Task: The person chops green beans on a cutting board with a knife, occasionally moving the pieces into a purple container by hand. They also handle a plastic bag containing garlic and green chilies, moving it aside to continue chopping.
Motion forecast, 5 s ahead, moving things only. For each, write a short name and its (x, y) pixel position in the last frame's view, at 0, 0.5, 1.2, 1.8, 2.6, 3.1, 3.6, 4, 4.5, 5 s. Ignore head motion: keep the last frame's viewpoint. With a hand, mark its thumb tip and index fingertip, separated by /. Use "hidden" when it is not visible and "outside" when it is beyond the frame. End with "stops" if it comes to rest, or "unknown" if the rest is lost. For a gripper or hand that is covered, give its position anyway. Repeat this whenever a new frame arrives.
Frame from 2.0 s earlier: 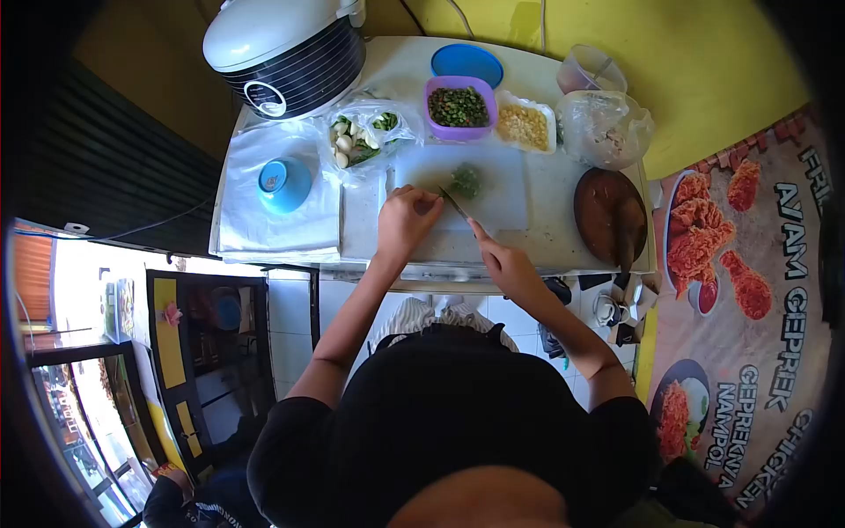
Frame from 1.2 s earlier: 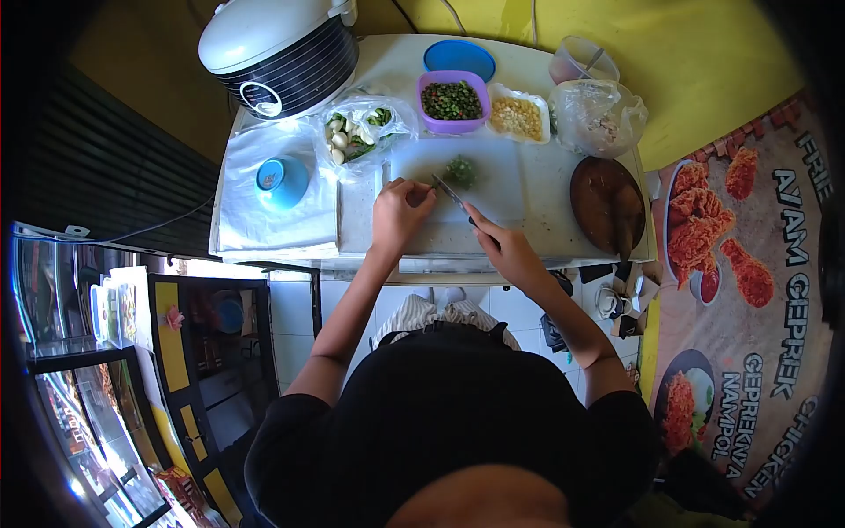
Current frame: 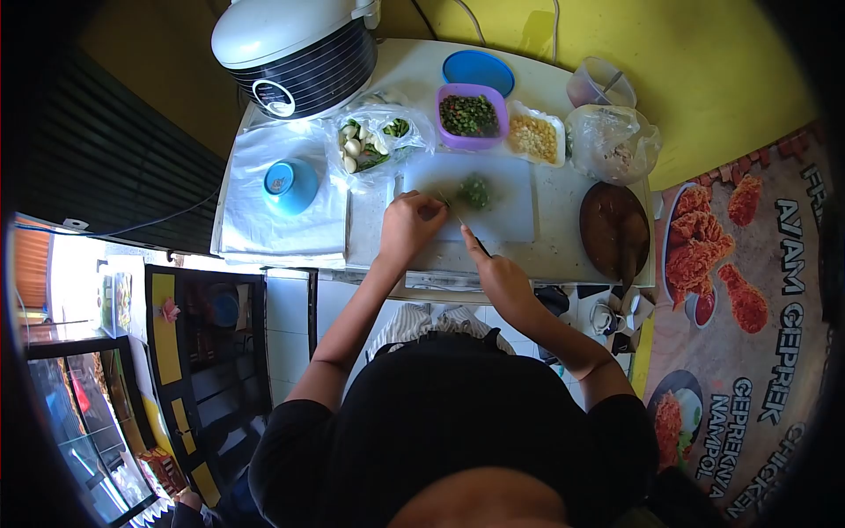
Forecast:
black-handled knife: (466, 228) (472, 236) (514, 220) (474, 224) (479, 222) (480, 224) (480, 226) stops
green chili: hidden hidden hidden hidden hidden hidden hidden (428, 201) (431, 209) (447, 201)
left hand: (442, 211)/(437, 208) (440, 207)/(435, 203) (456, 199)/(444, 189) (362, 161)/(355, 158) (361, 170)/(356, 163) (360, 164)/(360, 157) (364, 165)/(363, 162) (428, 206)/(429, 201) (440, 218)/(420, 205) (444, 209)/(441, 203)
right hand: (487, 272)/(466, 225) (490, 277)/(476, 235) (514, 238)/(517, 205) (487, 245)/(480, 211) (492, 243)/(482, 211) (492, 246)/(483, 214) (492, 249)/(484, 216) (495, 249)/(489, 216) (493, 248)/(489, 215) (490, 253)/(486, 219)

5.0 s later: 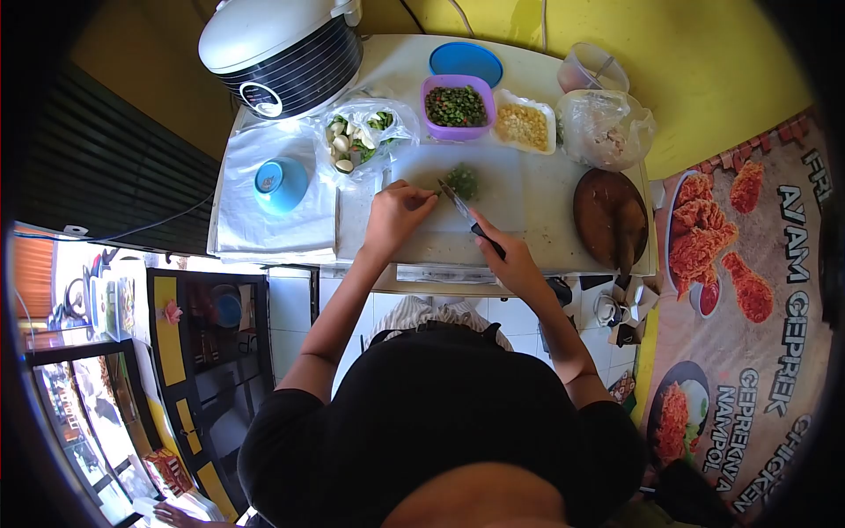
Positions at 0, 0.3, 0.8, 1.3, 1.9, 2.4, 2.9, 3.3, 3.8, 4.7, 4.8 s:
black-handled knife: (471, 222) (467, 222) (466, 221) (463, 225) (449, 171) (442, 169) (657, 119) (520, 167) (464, 208) (468, 214) (461, 214)
green chili: (434, 193) (433, 192) (431, 191) (432, 192) (417, 193) (421, 194) (436, 202) (435, 196) stops
right hand: (479, 244)/(474, 209) (476, 246)/(469, 211) (478, 250)/(469, 215) (470, 248)/(458, 214) (459, 195)/(458, 183) (445, 187)/(451, 182) (643, 135)/(643, 133) (527, 201)/(525, 169) (476, 240)/(468, 207) stops

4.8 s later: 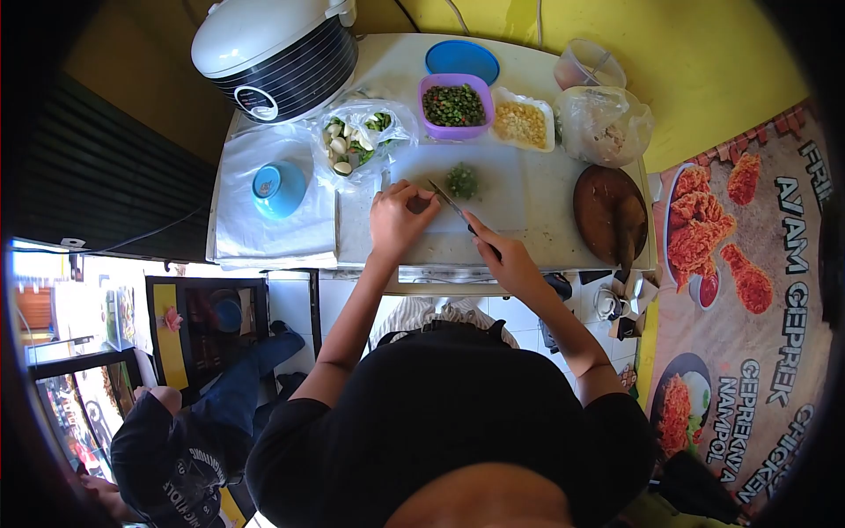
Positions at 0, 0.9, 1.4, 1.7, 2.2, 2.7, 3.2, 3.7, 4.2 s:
green chili: hidden hidden hidden hidden hidden hidden (365, 156) (412, 194) (436, 191)
left hand: (436, 200)/(428, 202) (427, 201)/(425, 194) (426, 201)/(423, 195) (426, 201)/(421, 196) (432, 196)/(425, 193) (378, 174)/(376, 164) (364, 166)/(361, 157) (413, 201)/(411, 192) (432, 199)/(427, 192)
right hand: (477, 245)/(468, 211) (480, 245)/(472, 211) (472, 248)/(461, 211) (468, 249)/(451, 210) (484, 235)/(478, 201) (472, 243)/(461, 211) (468, 236)/(455, 204) (481, 232)/(473, 200) (480, 240)/(471, 204)

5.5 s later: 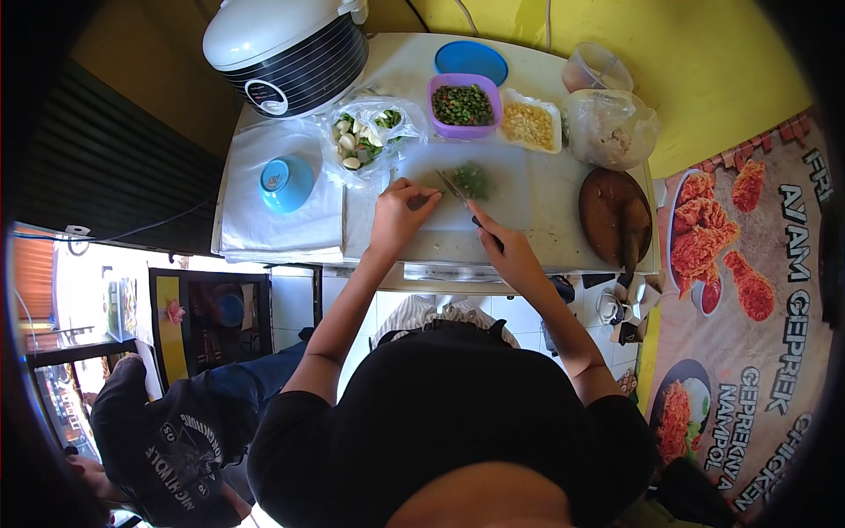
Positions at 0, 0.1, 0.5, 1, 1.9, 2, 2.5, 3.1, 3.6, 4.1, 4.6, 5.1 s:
black-handled knife: (469, 207) (467, 211) (458, 208) (475, 214) (505, 209) (502, 206) (499, 205) (490, 198) (497, 111) (504, 110) (523, 149) (555, 197)
pile of chopped green pieces: (469, 181) (469, 181) (469, 181) (469, 181) (473, 181) (476, 181) (476, 187) (473, 181) (474, 97) (468, 102) (468, 102) hidden
left hand: (435, 199)/(432, 190) (435, 199)/(431, 192) (433, 199)/(431, 191) (433, 193)/(430, 185) (480, 205)/(474, 162) (481, 203)/(480, 168) (480, 199)/(483, 179) (469, 189)/(473, 172) (473, 103)/(475, 87) (468, 104)/(467, 92) (463, 130)/(463, 114) (474, 172)/(479, 163)
right hand: (481, 234)/(473, 202) (478, 239)/(471, 204) (473, 242)/(463, 206) (485, 244)/(480, 208) (509, 229)/(507, 201) (506, 228)/(504, 200) (505, 229)/(501, 198) (498, 221)/(491, 189) (504, 133)/(497, 104) (515, 132)/(507, 103) (536, 177)/(523, 152) (556, 222)/(560, 195)

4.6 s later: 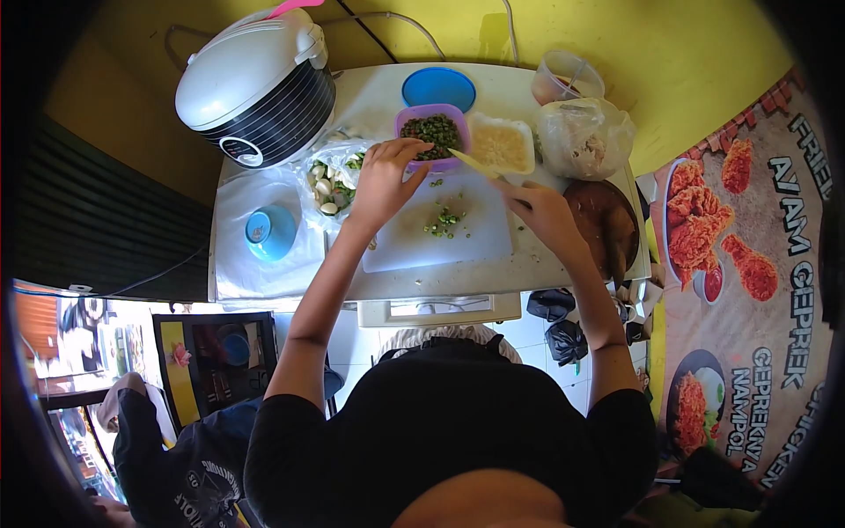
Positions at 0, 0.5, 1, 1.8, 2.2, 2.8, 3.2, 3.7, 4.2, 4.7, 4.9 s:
black-handled knife: (492, 176) (531, 219) (548, 240) (506, 230) (484, 234) (487, 241) (469, 249) (465, 243) (457, 216) (472, 148) (481, 175)
small heap of chopped green pieces: (444, 222) (444, 222) (444, 222) (444, 222) (444, 222) (440, 220) (444, 225) (440, 223) (435, 197) (435, 137) (434, 134)
left hand: (429, 166)/(428, 150) (447, 205)/(452, 194) (449, 200)/(450, 187) (437, 210)/(436, 194) (412, 228)/(411, 214) (445, 241)/(435, 197) (452, 241)/(447, 208) (448, 231)/(446, 214) (440, 205)/(438, 186) (431, 140)/(428, 126) (428, 150)/(426, 140)
right hand: (508, 202)/(493, 179) (534, 244)/(536, 216) (547, 262)/(550, 239) (512, 253)/(511, 226) (493, 252)/(487, 222) (493, 261)/(491, 235) (474, 268)/(471, 241) (471, 264)/(467, 238) (466, 239)/(459, 210) (483, 174)/(476, 145) (492, 199)/(483, 173)

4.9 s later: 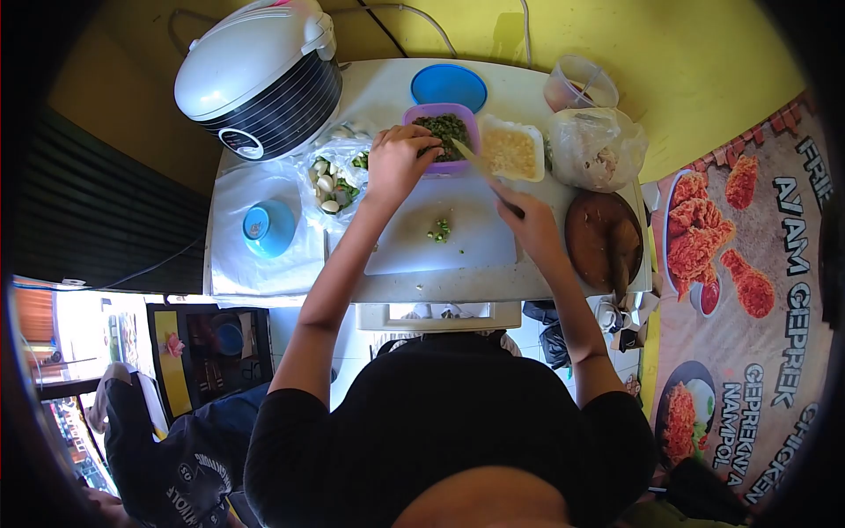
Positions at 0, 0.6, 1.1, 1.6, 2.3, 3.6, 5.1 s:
black-handled knife: (490, 181) (488, 224) (497, 246) (473, 269) (452, 264) (499, 191) (494, 236)
pinch of chopped green pieces: (440, 230) (440, 230) (440, 230) (438, 233) (439, 232) (444, 145) hidden
left hand: (437, 152)/(434, 141) (426, 184)/(425, 166) (429, 249)/(429, 220) (440, 245)/(440, 222) (439, 246)/(437, 222) (432, 161)/(436, 147) (432, 135)/(439, 121)
right hand: (500, 206)/(492, 179) (493, 248)/(489, 220) (499, 271)/(496, 244) (473, 297)/(478, 264) (455, 288)/(456, 252) (513, 217)/(503, 191) (495, 263)/(496, 236)

